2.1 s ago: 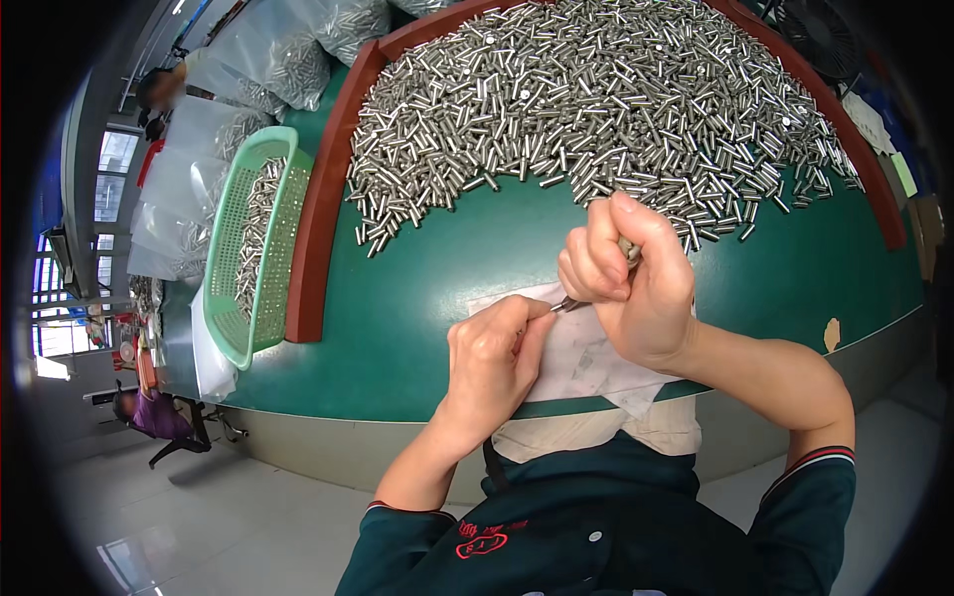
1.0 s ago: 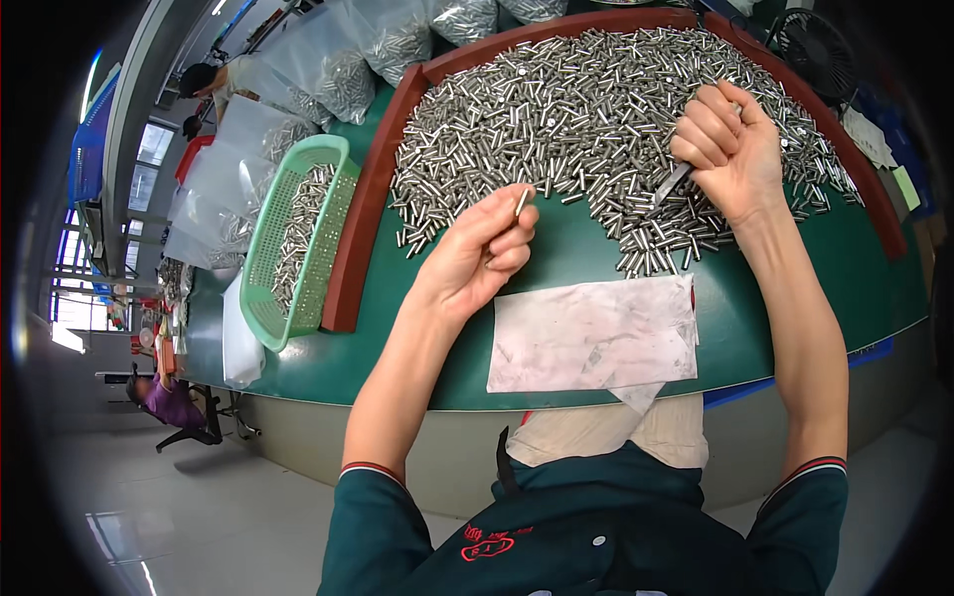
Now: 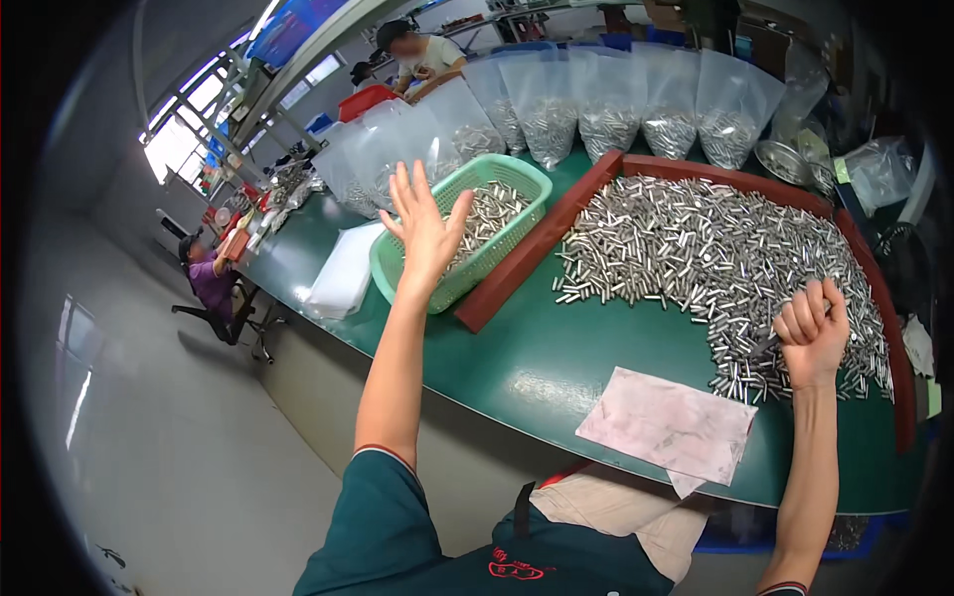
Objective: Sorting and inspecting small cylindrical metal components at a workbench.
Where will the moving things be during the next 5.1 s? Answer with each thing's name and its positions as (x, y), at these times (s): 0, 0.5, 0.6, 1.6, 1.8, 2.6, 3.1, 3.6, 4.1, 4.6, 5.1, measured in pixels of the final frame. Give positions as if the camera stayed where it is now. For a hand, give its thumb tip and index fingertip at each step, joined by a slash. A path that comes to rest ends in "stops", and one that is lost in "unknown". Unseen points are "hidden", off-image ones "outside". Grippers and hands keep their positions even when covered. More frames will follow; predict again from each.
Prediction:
flat metal scraping tool: (771, 343) (760, 341) (759, 341) (772, 343) (757, 334) (765, 341) (766, 339) (765, 338) (764, 339) (759, 327) (759, 346)
stained pale pink cloth: (668, 426) (665, 425) (665, 426) (276, 420) (309, 426) (623, 436) (664, 389) stops
left hand: (453, 194)/(415, 170) (617, 375)/(615, 361) (618, 375)/(614, 363) (297, 433)/(292, 425) (497, 486)/(497, 489) (580, 368)/(593, 371) (507, 425)/(503, 431) (445, 556)/(439, 558) outside outside/(420, 592) (524, 484)/(538, 478)

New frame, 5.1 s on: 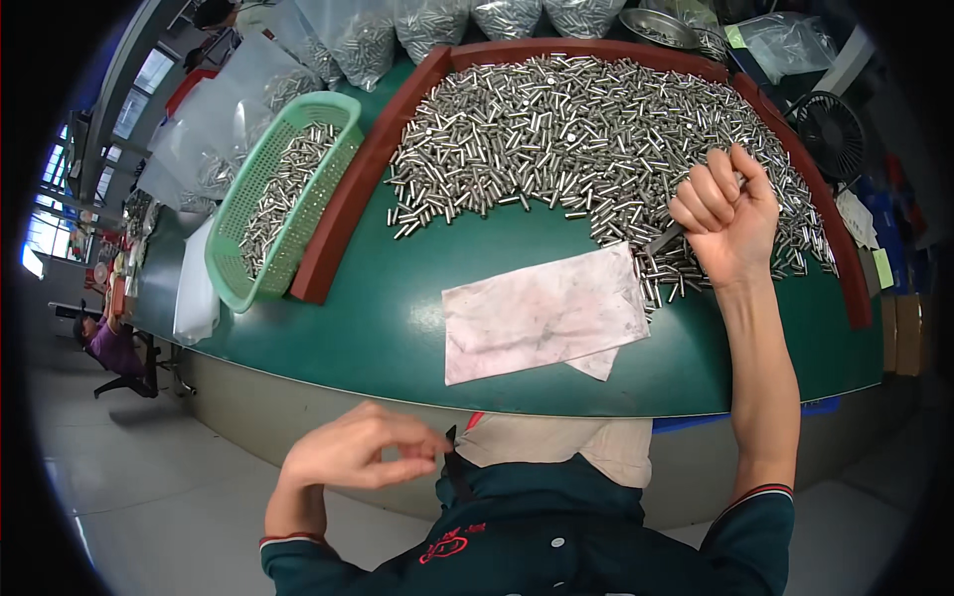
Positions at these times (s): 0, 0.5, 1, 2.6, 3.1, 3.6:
flat metal scraping tool: (665, 238) (661, 239) (647, 254) (606, 281) stops
small metal cylinder: hidden hidden (539, 236) (562, 271) (547, 242) (531, 228)
left hand: (424, 467)/(437, 454) (519, 211)/(501, 201) (527, 242)/(532, 231) (551, 277)/(548, 271) (538, 235)/(552, 239) (511, 202)/(534, 217)
right hand: (730, 145)/(736, 201) (725, 146)/(729, 198) (712, 156)/(717, 215) (639, 210)/(632, 265) stops

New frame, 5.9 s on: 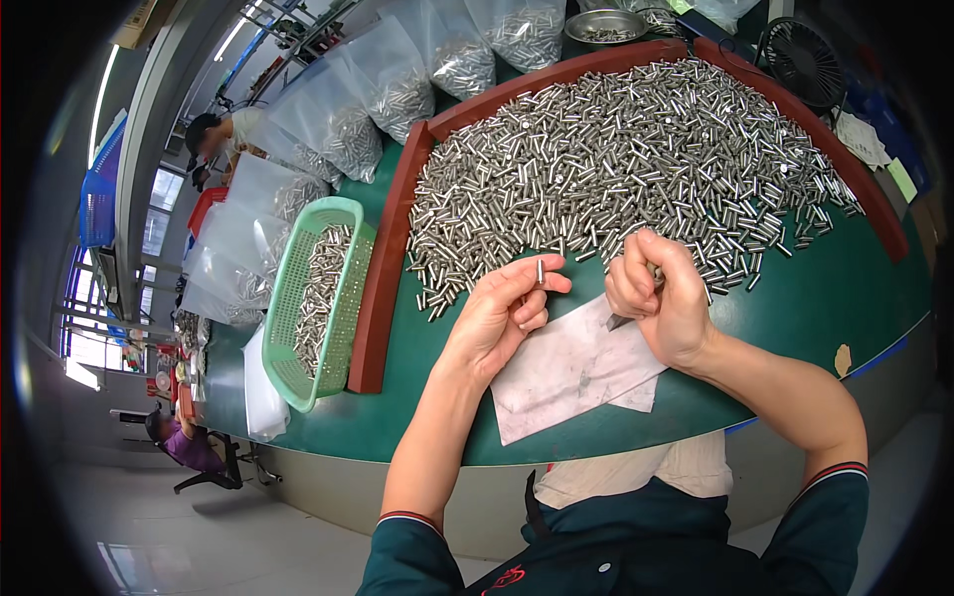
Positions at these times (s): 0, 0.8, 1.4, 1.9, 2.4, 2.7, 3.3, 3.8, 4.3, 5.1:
small metal cylinder: hidden (566, 275) (552, 265) (550, 265) (537, 266) hidden hidden hidden hidden hidden
small metal cylinder: hidden hidden hidden hidden hidden hidden hidden (552, 272) (553, 272) (594, 327)
left hand: (530, 269)/(556, 265) (558, 281)/(552, 275) (543, 267)/(552, 257) (537, 259)/(555, 252) (521, 250)/(547, 259) (525, 248)/(524, 258) (541, 277)/(534, 270) (539, 271)/(551, 275) (546, 273)/(561, 277) (583, 335)/(573, 332)

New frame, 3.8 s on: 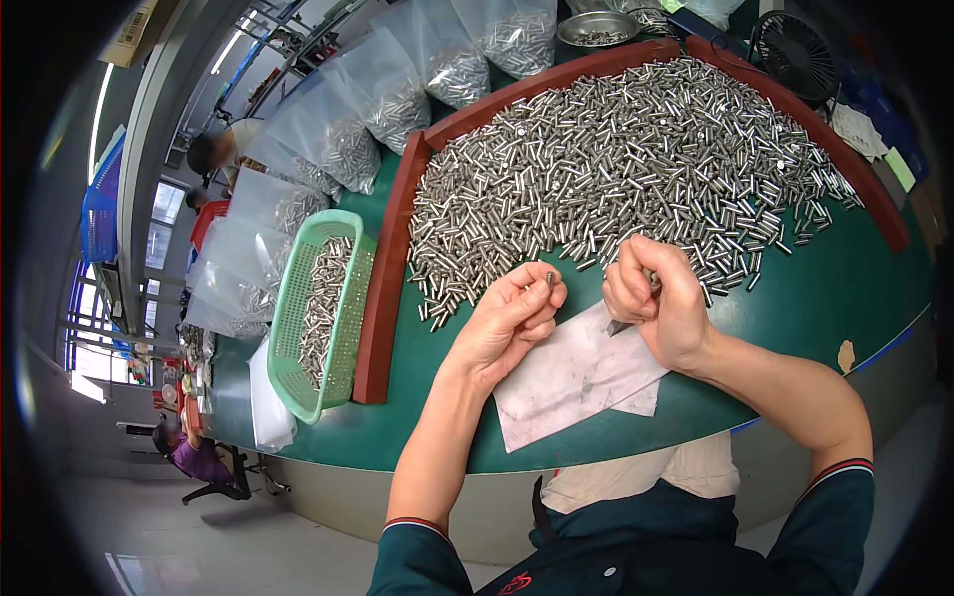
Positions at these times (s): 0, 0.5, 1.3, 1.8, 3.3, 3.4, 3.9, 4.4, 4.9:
flat metal scraping tool: (619, 325) (617, 327) (616, 324) (615, 326) (627, 300) stops
small metal cylinder: (550, 280) (552, 280) (594, 333) (595, 335) hidden hidden hidden hidden hidden
small metal cylinder: hidden hidden hidden hidden hidden hidden (546, 274) (550, 280) (520, 285)
left hand: (537, 280)/(549, 283) (545, 282)/(559, 284) (584, 341)/(573, 338) (583, 342)/(573, 341) (528, 269)/(529, 268) (538, 274)/(539, 262) (540, 275)/(542, 282) (540, 276)/(554, 275) (505, 260)/(525, 267)
right hand: (631, 239)/(647, 295) (632, 242)/(648, 297) (638, 242)/(645, 298) (636, 242)/(644, 299) (642, 184)/(669, 231) (640, 184)/(669, 234) unknown

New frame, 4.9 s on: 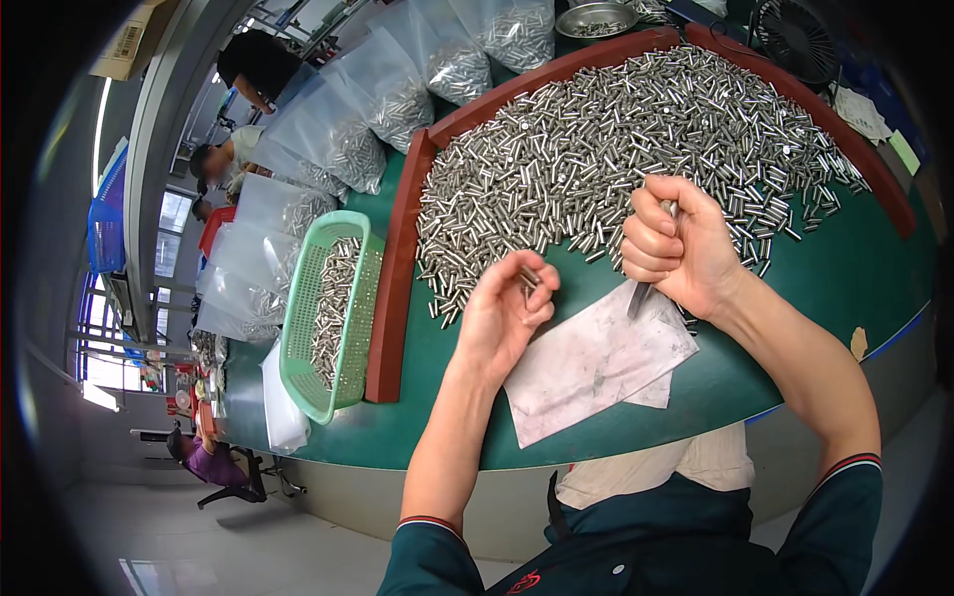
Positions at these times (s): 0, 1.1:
left hand: (513, 253)/(534, 260) (511, 286)/(494, 286)

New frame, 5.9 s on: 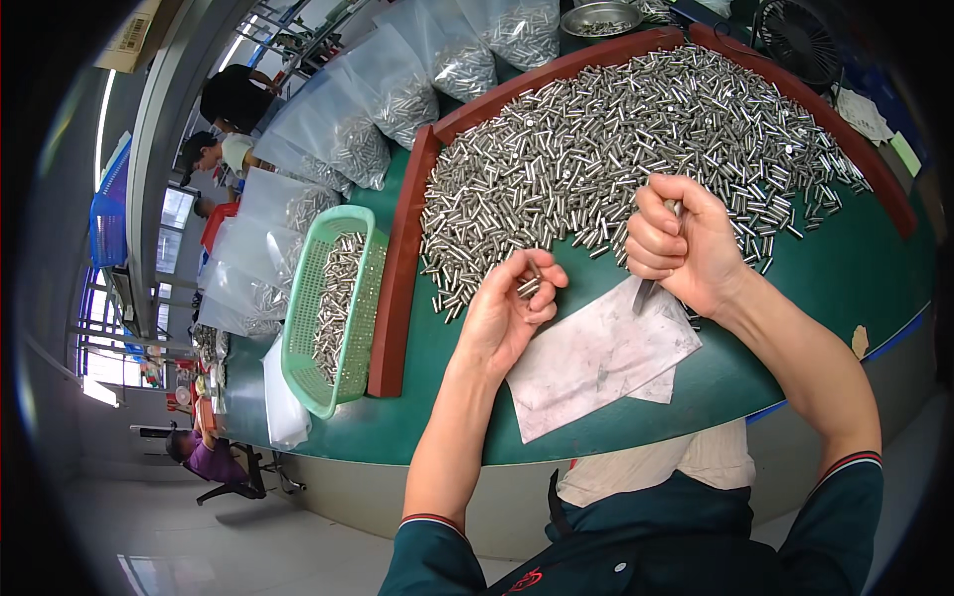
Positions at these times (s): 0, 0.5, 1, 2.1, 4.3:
left hand: (512, 251)/(539, 261) (539, 251)/(523, 261) (527, 238)/(525, 260) (505, 295)/(514, 281) (439, 368)/(446, 340)

